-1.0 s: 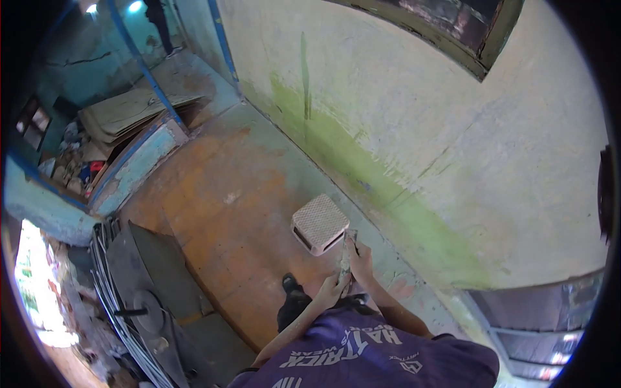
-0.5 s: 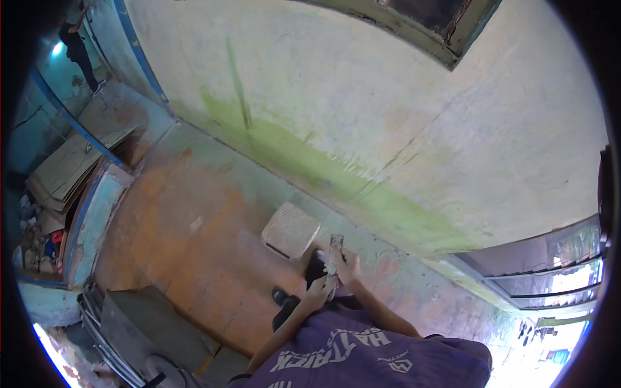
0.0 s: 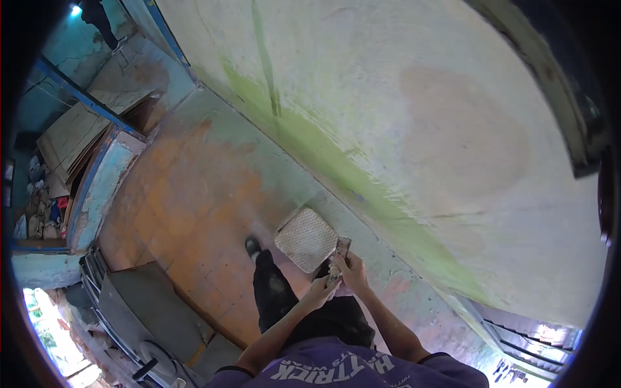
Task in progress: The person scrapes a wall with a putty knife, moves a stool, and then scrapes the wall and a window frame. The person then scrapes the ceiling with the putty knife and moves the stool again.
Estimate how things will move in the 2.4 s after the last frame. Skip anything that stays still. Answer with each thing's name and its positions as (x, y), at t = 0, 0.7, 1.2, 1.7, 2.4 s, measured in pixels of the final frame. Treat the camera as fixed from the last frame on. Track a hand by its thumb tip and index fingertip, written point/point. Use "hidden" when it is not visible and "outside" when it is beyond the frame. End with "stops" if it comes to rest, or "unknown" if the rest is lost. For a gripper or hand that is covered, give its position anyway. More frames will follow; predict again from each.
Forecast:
beige woven-pattern plastic stool: (306, 240) (308, 240) (310, 241) (332, 287) (301, 238)
plaster-caked putty knife: (337, 264) (275, 216) (284, 220) (319, 267) (275, 195)
left hand: (339, 280)/(336, 287) (275, 223)/(271, 224) (287, 228)/(284, 233) (315, 275)/(310, 277) (269, 203)/(269, 209)
right hand: (338, 256)/(337, 260) (311, 262)/(325, 264) (314, 262)/(318, 263) (330, 311)/(331, 312) (282, 185)/(279, 188)

